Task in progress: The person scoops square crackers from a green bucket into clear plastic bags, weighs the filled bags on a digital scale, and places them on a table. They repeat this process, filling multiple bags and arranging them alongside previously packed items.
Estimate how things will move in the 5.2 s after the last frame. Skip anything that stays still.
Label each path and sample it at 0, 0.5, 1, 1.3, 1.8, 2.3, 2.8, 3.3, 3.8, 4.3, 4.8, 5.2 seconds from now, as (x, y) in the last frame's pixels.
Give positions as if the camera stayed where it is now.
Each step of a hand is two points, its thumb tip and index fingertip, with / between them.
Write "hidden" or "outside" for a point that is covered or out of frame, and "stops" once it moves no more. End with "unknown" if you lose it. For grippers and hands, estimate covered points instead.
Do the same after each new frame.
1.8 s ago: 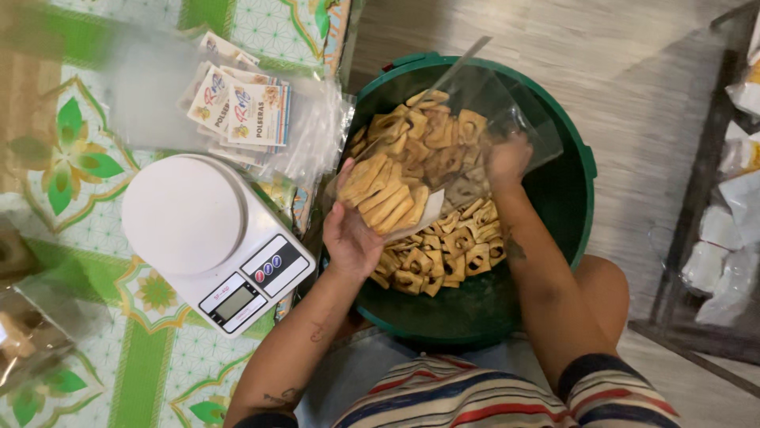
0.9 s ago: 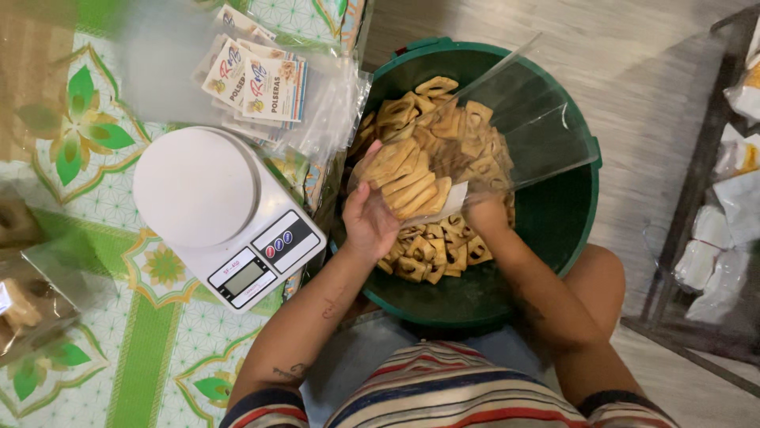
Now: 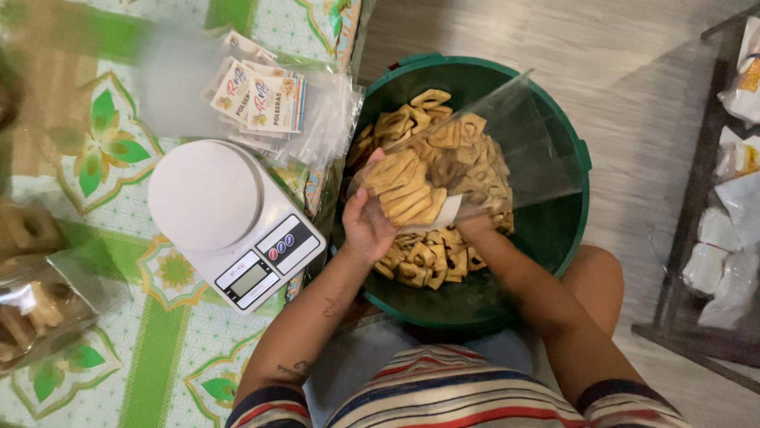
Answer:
clear plastic bag of crackers: (451, 164) (451, 169) (452, 226) (467, 225) (479, 241) (484, 239) (484, 236) (485, 232) (474, 242) (479, 253) (476, 249) (484, 250)
first stack of square crackers: hidden (492, 183) (503, 253) (486, 213) (461, 217) (450, 204) (453, 209) (449, 206) (439, 239) (438, 271) (430, 258) (438, 258)
left hand: (362, 189)/(382, 152) (358, 184)/(377, 153) (384, 202)/(407, 168) (393, 222)/(409, 164) (398, 233)/(425, 171) (403, 228)/(424, 171) (422, 247)/(417, 165) (409, 252)/(423, 168) (392, 225)/(434, 180) (429, 259)/(430, 186) (424, 265)/(413, 179) (429, 286)/(412, 182)
right hand: (442, 200)/(443, 195) (498, 174)/(493, 166) (503, 258)/(486, 206) (504, 220)/(487, 194) (475, 255)/(471, 199) (464, 260)/(465, 218) (440, 261)/(438, 209) (471, 246)/(480, 179) (460, 276)/(454, 215) (463, 290)/(439, 251) (452, 283)/(446, 245) (476, 243)/(475, 231)

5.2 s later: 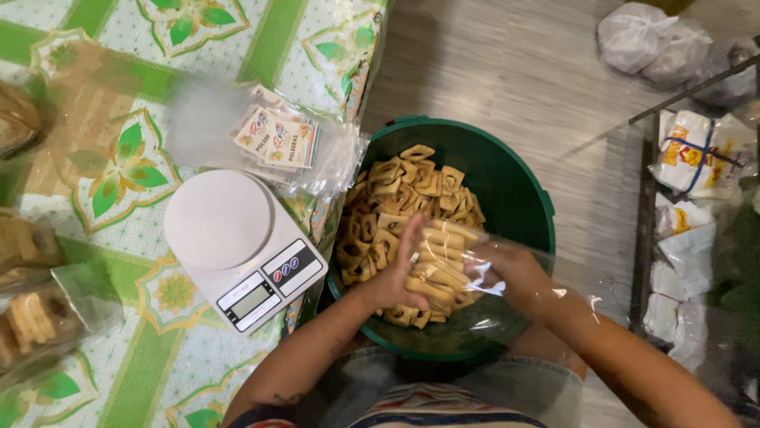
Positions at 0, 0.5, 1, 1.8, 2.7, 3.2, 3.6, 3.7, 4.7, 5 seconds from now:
clear plastic bag of crackers: (477, 276) (474, 283) (471, 284) (468, 272) (475, 278) (469, 262) (470, 275) (472, 278) (469, 261) (473, 277)
first stack of square crackers: (435, 285) (429, 288) (428, 284) (428, 279) (436, 269) (430, 268) (431, 281) (431, 283) (433, 282) (435, 295)
left hand: (428, 308)/(411, 216) (424, 280)/(418, 217) (424, 261)/(423, 220) (425, 263)/(420, 216) (431, 265)/(428, 233) (417, 241)/(440, 241) (424, 256)/(425, 225) (426, 261)/(422, 226) (425, 292)/(395, 209) (434, 309)/(412, 220)
right hand: (468, 271)/(467, 261) (457, 302)/(464, 289) (458, 303)/(432, 261) (449, 303)/(433, 258) (457, 307)/(436, 245) (463, 302)/(438, 227) (457, 289)/(445, 251) (463, 294)/(443, 252) (474, 284)/(464, 260) (463, 297)/(467, 292)

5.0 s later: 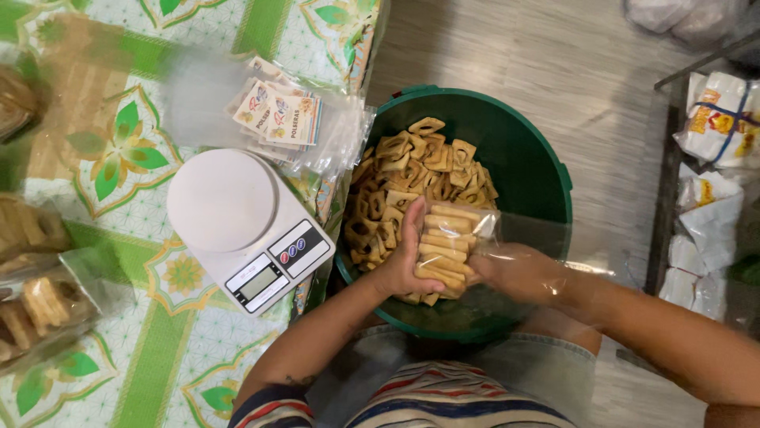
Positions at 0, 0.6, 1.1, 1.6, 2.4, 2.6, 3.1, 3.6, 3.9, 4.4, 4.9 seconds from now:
clear plastic bag of crackers: (484, 256) (478, 248) (453, 210) (452, 177) (445, 168) (448, 168) (452, 180) (455, 220) (472, 237) (469, 242) (471, 250)
first stack of square crackers: (444, 273) (433, 247) hidden hidden hidden hidden hidden hidden hidden hidden hidden
second stack of square crackers: hidden hidden hidden hidden hidden hidden (575, 147) (494, 250) (456, 242) (429, 255) (436, 246)
left hand: (444, 288)/(421, 197) (404, 236)/(444, 223) (393, 228)/(422, 199) (367, 206)/(405, 185) (360, 203)/(395, 183) (364, 203)/(398, 183) (372, 202)/(400, 186) (376, 206)/(400, 187) (393, 213)/(415, 194) (404, 235)/(419, 186) (421, 249)/(434, 192)
right hand: (473, 276)/(478, 270) (512, 269)/(509, 245) (587, 209)/(548, 172) (468, 203)/(466, 196) (478, 196)/(469, 193) (484, 188)/(471, 187) (584, 159)/(587, 133) (516, 256)/(499, 220) (467, 259)/(466, 231) (455, 268)/(460, 241) (473, 276)/(470, 225)

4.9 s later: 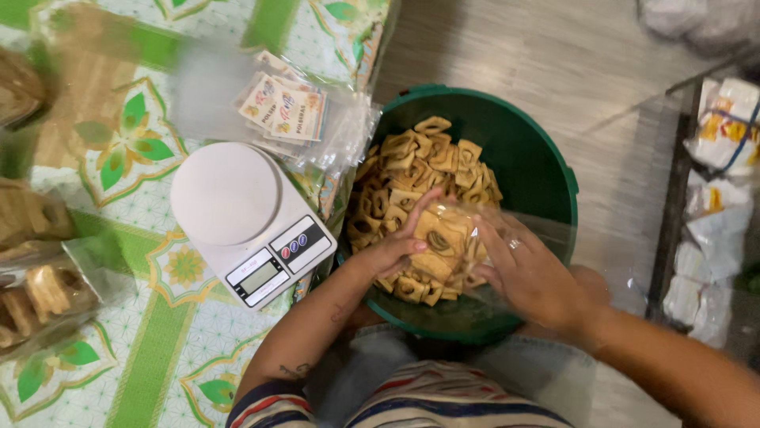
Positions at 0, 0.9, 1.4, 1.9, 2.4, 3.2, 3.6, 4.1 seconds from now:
clear plastic bag of crackers: (475, 247) (454, 184) (456, 194) (471, 231) (483, 253) (476, 261) (471, 260) (488, 263)
second stack of square crackers: (439, 243) (402, 235) hidden hidden hidden hidden hidden hidden
third stack of square crackers: hidden hidden (535, 176) (507, 229) (476, 248) (452, 243) (439, 233) (450, 241)
left hand: (423, 246)/(439, 188) (374, 212)/(405, 193) (399, 217)/(396, 170) (427, 253)/(418, 173) (430, 265)/(437, 183) (434, 242)/(446, 198) (421, 230)/(435, 217) (418, 241)/(435, 228)
right hand: (476, 274)/(474, 222) (461, 232)/(460, 237) (563, 188)/(555, 185) (528, 234)/(511, 212) (496, 262)/(485, 223) (478, 273)/(470, 244) (469, 267)/(460, 235) (474, 280)/(477, 278)

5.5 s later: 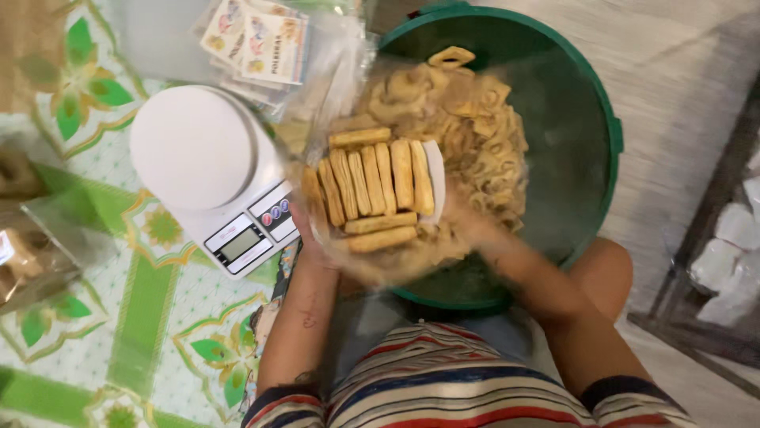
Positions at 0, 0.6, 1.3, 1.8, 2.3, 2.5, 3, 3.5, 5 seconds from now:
clear plastic bag of crackers: (386, 178) (422, 163) (412, 158) (405, 161) (405, 157) (404, 156) (388, 151) (407, 156) (422, 168)
third stack of square crackers: (360, 138) (384, 132) (367, 130) (362, 139) (364, 136) (360, 135) (344, 135) (359, 134) (375, 148)
left hand: (293, 194)/(348, 167) (313, 192)/(381, 173) (300, 192)/(364, 162) (296, 201)/(358, 168) (296, 199)/(363, 169) (292, 199)/(357, 169) (280, 202)/(327, 165) (289, 203)/(345, 172) (309, 208)/(371, 181)
right hand: (419, 200)/(418, 194) (379, 227)/(378, 211) (468, 200)/(477, 177) (459, 196)/(470, 193) (455, 206)/(466, 190) (461, 209)/(470, 185) (417, 164)/(416, 143) (467, 184)/(462, 165) (450, 213)/(444, 180)

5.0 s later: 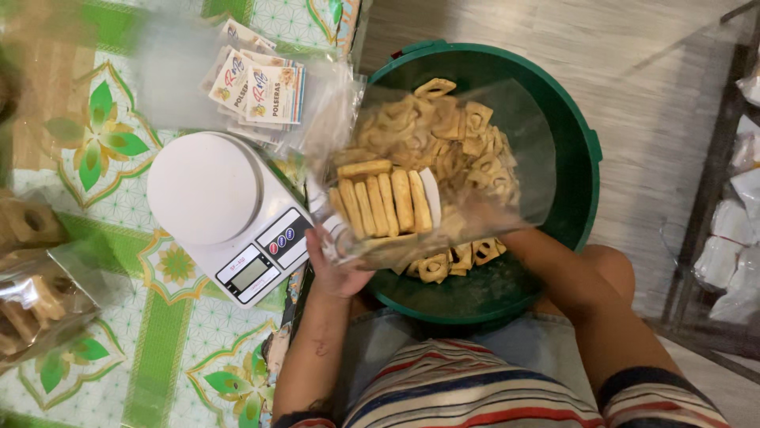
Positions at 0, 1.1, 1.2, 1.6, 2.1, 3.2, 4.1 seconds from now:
clear plastic bag of crackers: (410, 184) (483, 234) (482, 236) (480, 245) (485, 245) (466, 246) (464, 241)
fourth stack of square crackers: hidden (496, 227) (484, 235) (496, 271) (479, 262) (488, 272) (479, 251)
left hand: (305, 230)/(362, 201) (415, 233)/(442, 222) (410, 249)/(451, 230) (429, 260)/(446, 226) (426, 229)/(453, 219) (408, 243)/(427, 190) (395, 239)/(419, 185)
right hand: (445, 227)/(436, 196) (509, 255)/(494, 206) (504, 256)/(496, 201) (495, 283)/(491, 212) (504, 274)/(484, 220) (506, 262)/(489, 231) (523, 292)/(516, 269)

